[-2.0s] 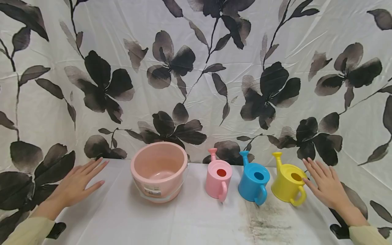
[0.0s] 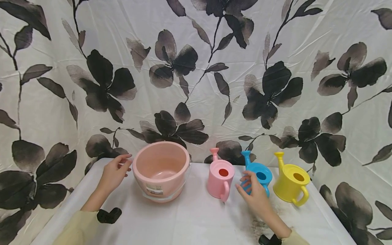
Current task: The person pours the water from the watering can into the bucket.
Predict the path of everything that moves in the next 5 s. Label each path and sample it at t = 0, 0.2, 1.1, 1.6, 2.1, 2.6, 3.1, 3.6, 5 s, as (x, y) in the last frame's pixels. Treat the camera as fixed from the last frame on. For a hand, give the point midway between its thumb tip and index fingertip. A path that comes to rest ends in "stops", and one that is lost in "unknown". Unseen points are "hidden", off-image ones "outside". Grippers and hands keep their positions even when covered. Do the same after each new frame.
left hand: (126, 156) (129, 155) (129, 158) (128, 161) (129, 159) (131, 156) (133, 153) stops
right hand: (232, 177) (229, 179) (221, 184) (225, 182) (224, 181) (226, 181) (225, 180) (225, 180) (228, 180)

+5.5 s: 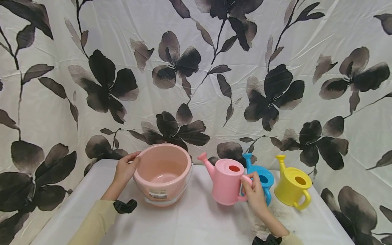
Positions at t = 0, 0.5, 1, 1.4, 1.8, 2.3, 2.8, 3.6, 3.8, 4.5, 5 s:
pink watering can: (227, 182) (225, 176) (220, 170) (215, 167) (211, 165) (208, 163) (207, 161) (205, 160) stops
right hand: (236, 177) (236, 169) (230, 161) (224, 156) (218, 152) (213, 149) (211, 145) (207, 144) stops

